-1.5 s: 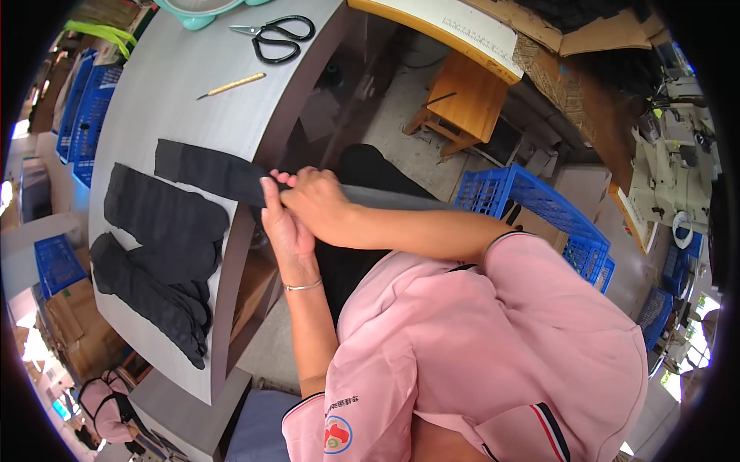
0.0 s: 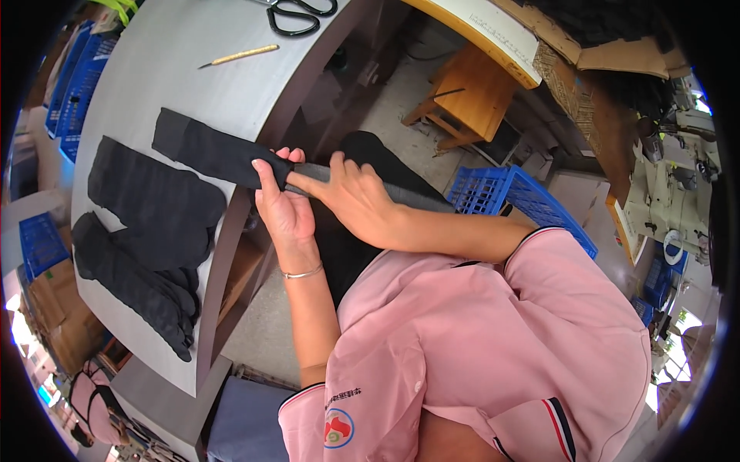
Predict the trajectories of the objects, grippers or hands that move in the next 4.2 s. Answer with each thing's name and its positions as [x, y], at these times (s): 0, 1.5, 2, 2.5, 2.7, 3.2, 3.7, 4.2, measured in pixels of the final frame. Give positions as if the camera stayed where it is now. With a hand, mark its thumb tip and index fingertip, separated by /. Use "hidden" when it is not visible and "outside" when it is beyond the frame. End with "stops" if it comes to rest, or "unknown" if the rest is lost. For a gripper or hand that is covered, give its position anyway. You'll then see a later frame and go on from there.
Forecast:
black sock: [220, 154] [234, 156] [229, 157] [230, 157] [228, 152] [230, 157] [248, 158] [236, 160]
gray foam insert strip: [399, 194] [328, 181] [321, 175] [315, 169] [391, 176] [308, 168] [328, 180] [314, 189]
left hand: [253, 164]/[274, 152] [271, 155]/[288, 147] [265, 156]/[286, 155] [262, 156]/[284, 144] [263, 153]/[285, 145] [259, 159]/[279, 150] stops
right hand: [323, 184]/[300, 169] [350, 193]/[317, 178] [322, 181]/[300, 171] [334, 176]/[315, 169] [321, 169]/[308, 166] [330, 177]/[296, 167] [344, 190]/[318, 180] [322, 198]/[313, 181]

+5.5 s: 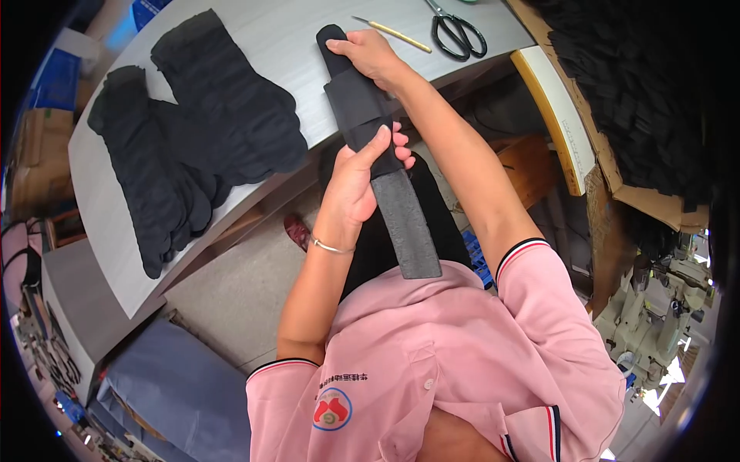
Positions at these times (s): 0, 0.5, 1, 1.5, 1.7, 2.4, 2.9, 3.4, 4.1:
black sock: [357, 106] [363, 120] [363, 117] [357, 116] [360, 135] [362, 154] [352, 132] [352, 129] [338, 138]
gray foam insert strip: [399, 208] [394, 221] [396, 222] [392, 225] [397, 255] [394, 261] [390, 234] [388, 232] hidden
left hand: [385, 128]/[395, 126] [338, 165]/[400, 160] [329, 145]/[399, 140] [375, 148]/[394, 153] [389, 190]/[405, 197] [391, 212]/[408, 210] [380, 182]/[395, 178] [371, 167]/[399, 163] [330, 236]/[329, 232]
right hand: [326, 47]/[333, 55] [327, 41]/[332, 52] [330, 42]/[335, 55] [325, 43]/[344, 55] [322, 42]/[345, 55] [318, 40]/[333, 45] [312, 19]/[326, 25] [315, 15]/[331, 21] [315, 13]/[328, 20]

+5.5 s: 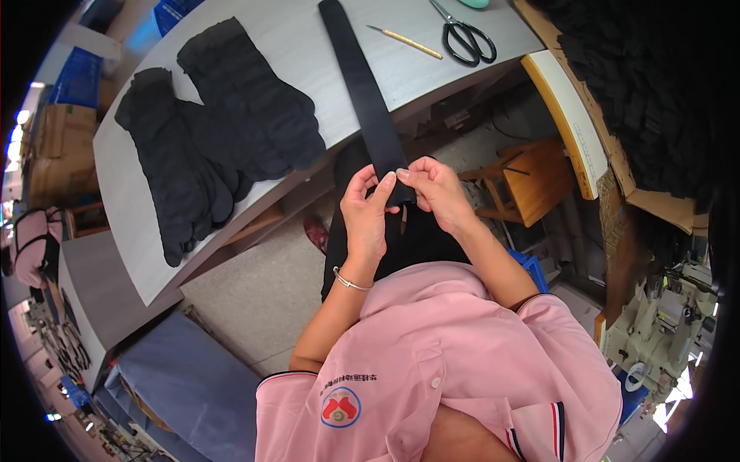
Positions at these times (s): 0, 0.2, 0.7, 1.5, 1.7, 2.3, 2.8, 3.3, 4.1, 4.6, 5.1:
black sock: [369, 104] [366, 104] [341, 67] [416, 144] [425, 151] [500, 259] [511, 275] [520, 282] [428, 209] [395, 140] [390, 149]
left hand: [388, 174]/[382, 168] [386, 174]/[379, 163] [395, 118]/[376, 87] [377, 62]/[346, 41] [364, 68]/[337, 57] [471, 223]/[466, 199] [482, 239]/[473, 217] [496, 234]/[496, 211] [339, 111]/[322, 101] [388, 75]/[357, 45] [382, 76]/[350, 52]
right hand: [401, 174]/[409, 179] [399, 177]/[407, 191] [394, 143]/[414, 163] [476, 225]/[484, 243] [486, 232]/[497, 247] [499, 219]/[503, 204] [509, 221]/[499, 219] [499, 220]/[471, 240] [452, 249]/[442, 249] [423, 182]/[417, 191] [477, 246]/[471, 252]

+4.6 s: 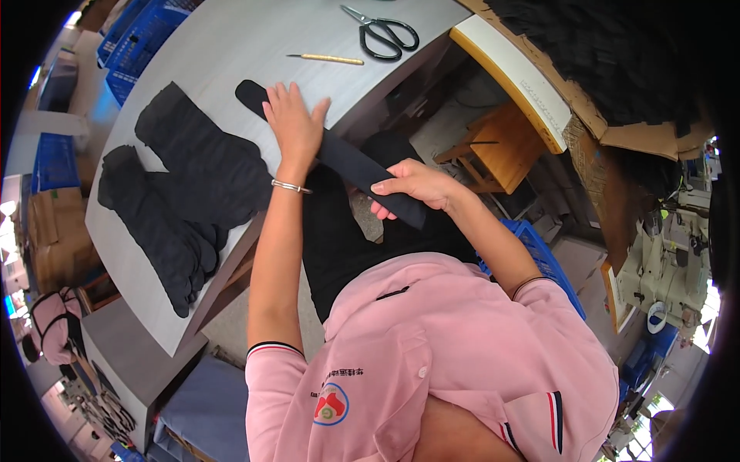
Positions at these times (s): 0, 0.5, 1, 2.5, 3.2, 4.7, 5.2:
black sock: [341, 156] [345, 162] [340, 158] hidden [640, 37] hidden hidden
gray foam insert strip: hidden hidden hidden hidden hidden [337, 192] [292, 191]
black sock: hidden hidden hidden hidden [197, 154] [197, 154] [227, 142]
left hand: [320, 95]/[284, 77] [317, 97]/[281, 83] [318, 101]/[282, 90] [219, 137]/[190, 130] [344, 182]/[331, 155] [256, 212]/[244, 199] [260, 190]/[259, 176]
right hand: [377, 188]/[376, 197] [451, 232]/[448, 238] [369, 176]/[366, 160] [651, 115]/[653, 108] [637, 77]/[640, 65] [335, 189]/[339, 175] [287, 190]/[281, 159]

